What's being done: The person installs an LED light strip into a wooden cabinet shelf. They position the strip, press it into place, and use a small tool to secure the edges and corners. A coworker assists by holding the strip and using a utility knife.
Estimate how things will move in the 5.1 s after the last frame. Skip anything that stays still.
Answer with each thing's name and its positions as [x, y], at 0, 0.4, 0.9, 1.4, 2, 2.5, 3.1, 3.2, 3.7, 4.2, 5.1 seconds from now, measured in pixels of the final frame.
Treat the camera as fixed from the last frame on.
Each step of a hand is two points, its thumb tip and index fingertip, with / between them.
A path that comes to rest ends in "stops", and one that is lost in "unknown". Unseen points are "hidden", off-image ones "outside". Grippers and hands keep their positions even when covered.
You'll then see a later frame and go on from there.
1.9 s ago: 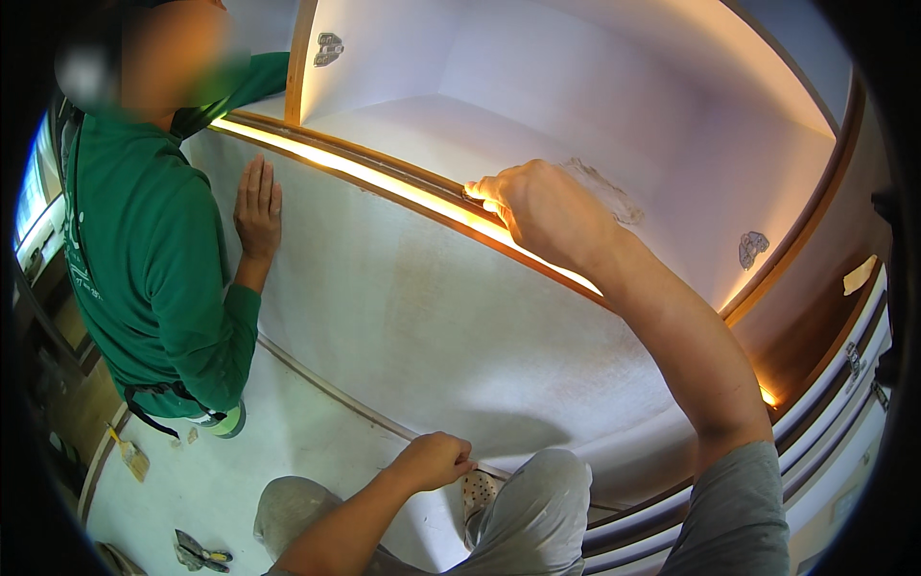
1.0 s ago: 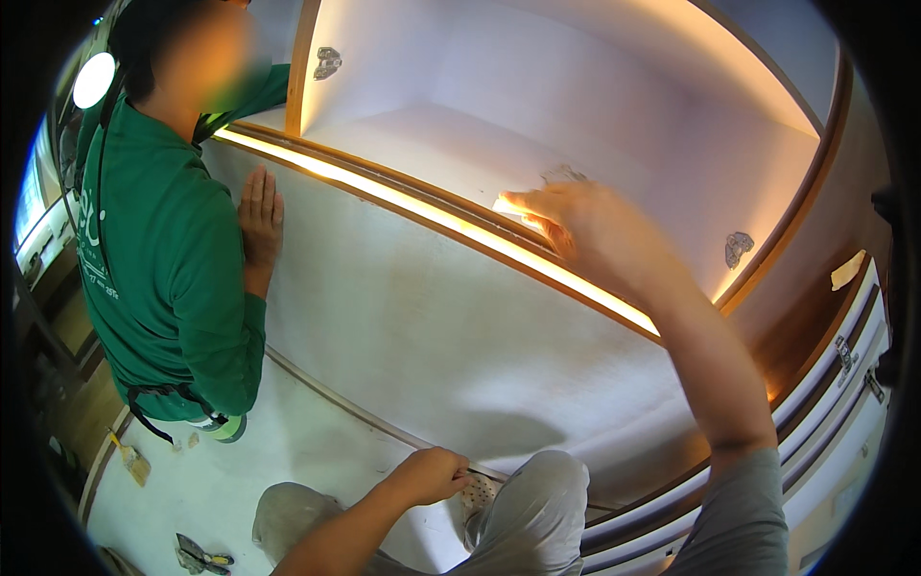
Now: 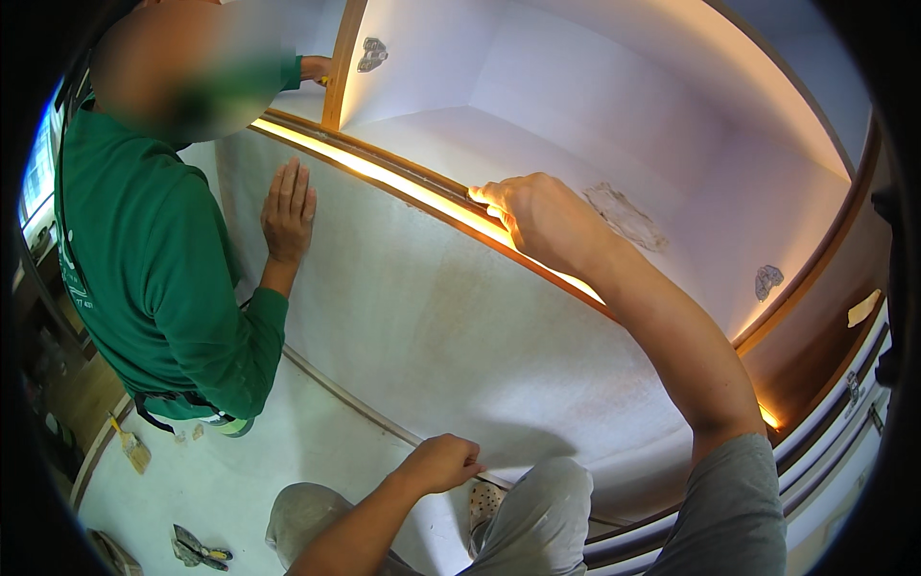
small metal cutter blade: [482, 203] [520, 224] [594, 271] [660, 317] [481, 199] [420, 172] [432, 163] [413, 167] [416, 166] [469, 195] [640, 293]
left hand: [484, 469]/[465, 469] [482, 469]/[461, 467] [473, 471]/[450, 471] [473, 481]/[452, 480] [478, 478]/[461, 475] [488, 469]/[469, 469] [478, 477]/[462, 476] [480, 480]/[467, 477] [477, 467]/[460, 465] [473, 464]/[451, 463] [462, 480]/[441, 479]
right hand: [515, 209]/[482, 191] [554, 233]/[520, 211] [627, 288]/[595, 260] [683, 336]/[662, 303] [522, 230]/[507, 208] [453, 187]/[438, 174] [468, 174]/[441, 157] [450, 177]/[423, 157] [448, 172]/[417, 157] [514, 213]/[476, 191] [669, 308]/[642, 286]

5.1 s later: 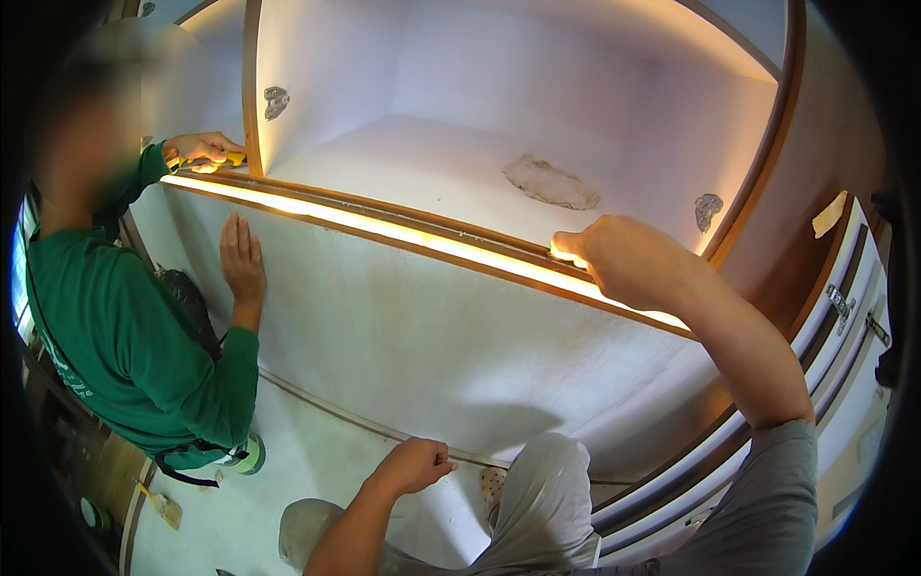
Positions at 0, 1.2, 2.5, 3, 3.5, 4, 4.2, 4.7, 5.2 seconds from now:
small metal cutter blade: [564, 255] [632, 304] [310, 179] [267, 170] [268, 174] [300, 181] [326, 185] [444, 218] [545, 206]
left hand: [454, 468]/[436, 470] [443, 473]/[425, 473] [463, 468]/[445, 467] [449, 463]/[439, 460] [450, 458]/[439, 456] [457, 461]/[443, 460] [453, 460]/[438, 460] [433, 463]/[418, 460] [436, 472]/[417, 469]
right hand: [597, 262]/[566, 247] [645, 315]/[645, 305] [339, 180]/[325, 168] [290, 169]/[265, 158] [287, 173]/[277, 170] [321, 181]/[300, 179] [353, 185]/[332, 186] [479, 223]/[451, 219] [555, 205]/[540, 203]

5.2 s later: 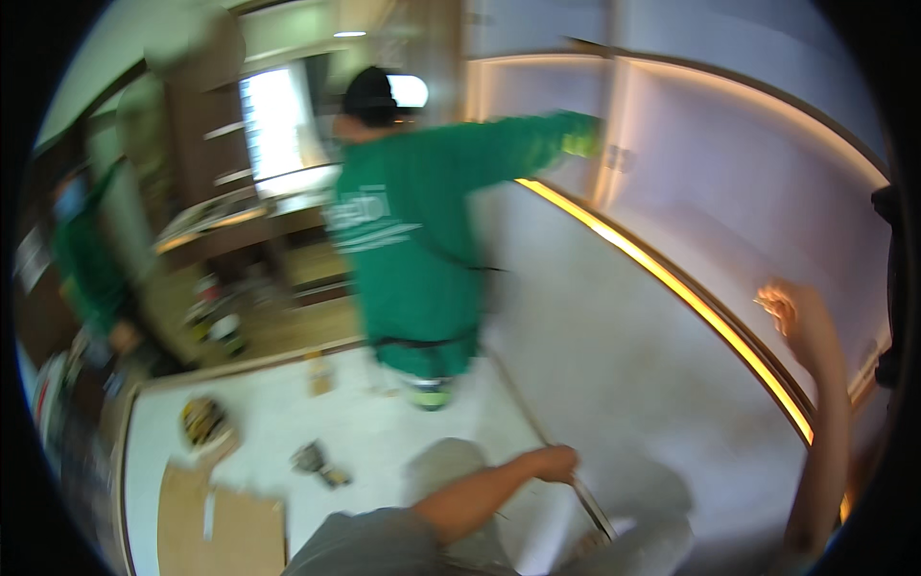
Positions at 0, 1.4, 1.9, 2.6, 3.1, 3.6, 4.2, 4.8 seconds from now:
small metal cutter blade: [766, 301] [578, 428] [599, 437] [586, 444] [599, 447] [595, 449] [584, 451] [588, 452]
left hand: [573, 487]/[560, 477] [713, 379]/[701, 357] [769, 363]/[769, 322] [775, 300]/[758, 289] [719, 359]/[724, 355] [533, 383]/[515, 392] [520, 422]/[510, 422] [523, 428]/[508, 427]
right hand: [772, 302]/[763, 298] [584, 444]/[575, 433] [611, 450]/[595, 443] [599, 457]/[585, 448] [608, 457]/[595, 450] [602, 459]/[590, 453] [585, 459]/[578, 456] [592, 462]/[582, 455]

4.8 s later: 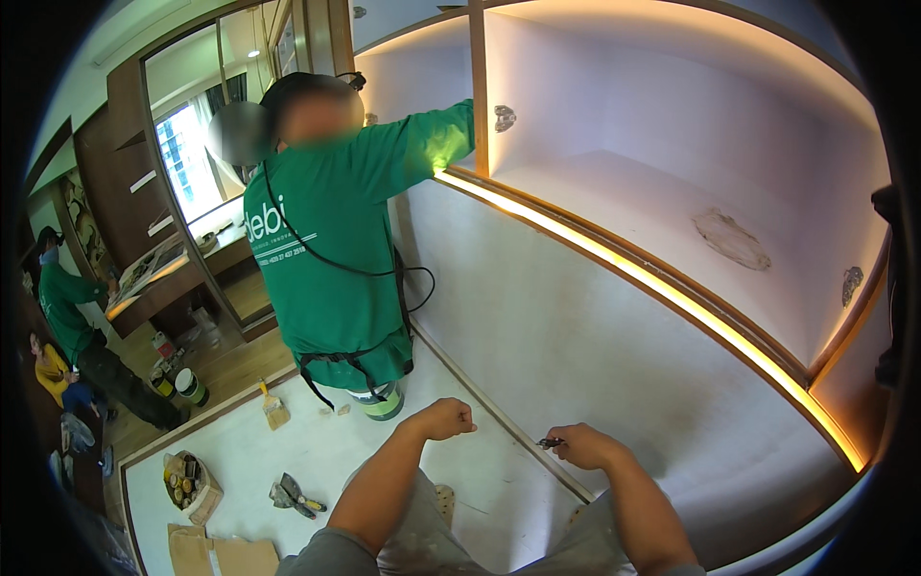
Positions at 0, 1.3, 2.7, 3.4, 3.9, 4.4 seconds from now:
small metal cutter blade: [551, 442] [564, 437] [564, 439] [562, 442] [552, 441] [539, 419]
left hand: [477, 429]/[462, 430] [491, 425]/[481, 422] [489, 428]/[478, 424] [488, 428]/[475, 422] [472, 429]/[458, 427] [461, 424]/[447, 424]
right hand: [558, 452]/[547, 446] [572, 446]/[565, 444] [578, 444]/[565, 442] [572, 451]/[562, 447] [563, 450]/[549, 443] [550, 427]/[538, 416]

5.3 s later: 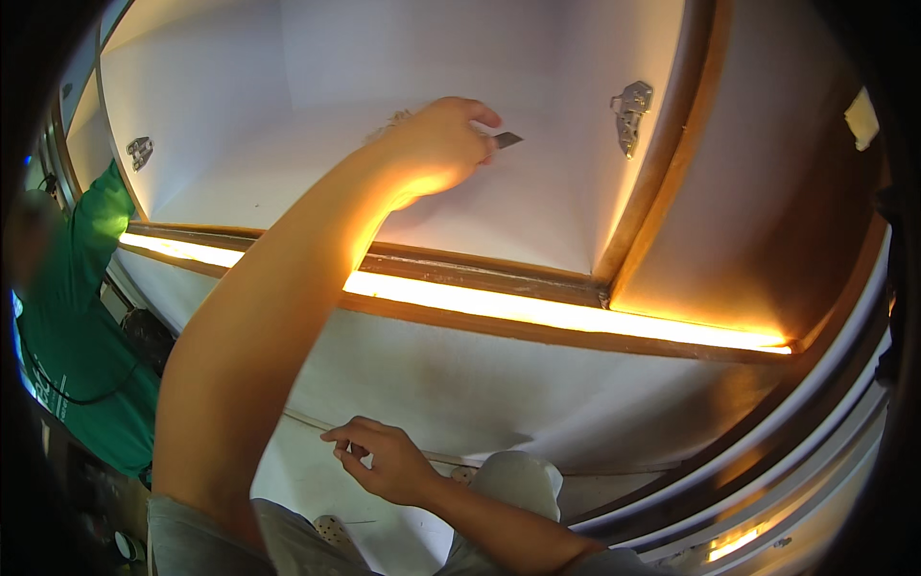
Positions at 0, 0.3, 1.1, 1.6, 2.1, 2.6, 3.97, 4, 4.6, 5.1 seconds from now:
small metal cutter blade: [502, 141] [522, 149] [567, 169] [566, 165] [565, 162] [563, 173] [569, 225] [569, 226] [571, 245] [547, 160]
left hand: [487, 145]/[485, 138] [526, 158]/[525, 164] [547, 163]/[546, 167] [529, 177]/[525, 184] [554, 160]/[545, 158] [557, 177]/[549, 176] [564, 221]/[550, 230] [563, 224]/[550, 234] [556, 246]/[538, 259] [537, 154]/[525, 161]
right hand: [343, 454]/[328, 437] [340, 452]/[326, 440] [341, 446]/[329, 436] [334, 446]/[322, 438] [334, 436]/[320, 426] [339, 441]/[324, 432] [334, 445]/[319, 435] [334, 447]/[319, 436] [338, 441]/[320, 431] [343, 442]/[325, 431]

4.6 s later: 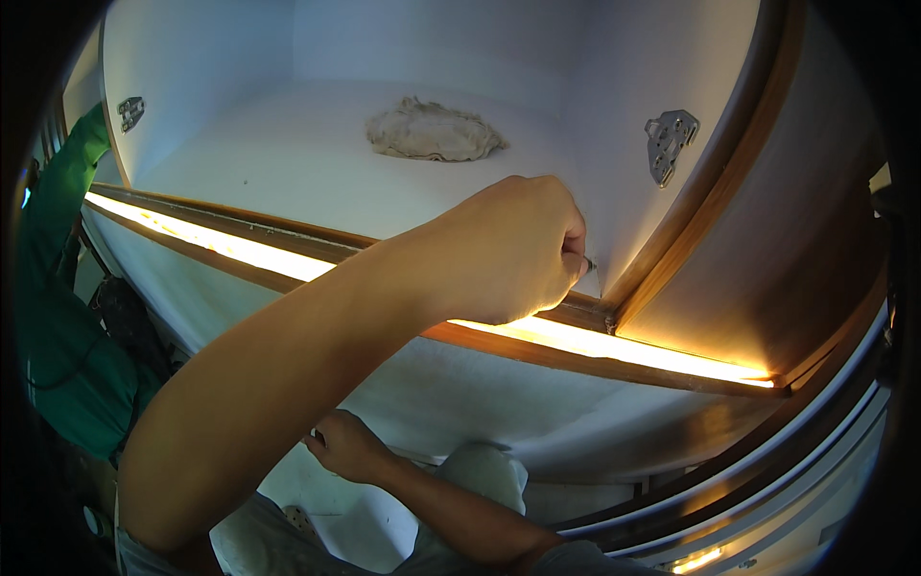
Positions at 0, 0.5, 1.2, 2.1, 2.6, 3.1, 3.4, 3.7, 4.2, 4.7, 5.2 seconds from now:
small metal cutter blade: [589, 265] [560, 169] [576, 187] [594, 282] [556, 286] [387, 432] [490, 381] [598, 146] [594, 174] stops
left hand: [574, 265]/[551, 275] [551, 162]/[537, 166] [565, 178]/[557, 184] [577, 275]/[556, 292] [541, 283]/[527, 253] [384, 419]/[358, 373] [373, 467]/[332, 390] [372, 445]/[357, 393] [387, 453]/[379, 403] stops
right hand: [315, 438]/[296, 426] [320, 440]/[301, 426] [313, 445]/[297, 433] [321, 432]/[301, 417] [338, 444]/[317, 430] [382, 503]/[392, 426] [514, 417]/[470, 348] [612, 135]/[608, 120] [607, 159]/[613, 158] [607, 155]/[602, 149] [603, 148]/[596, 142]

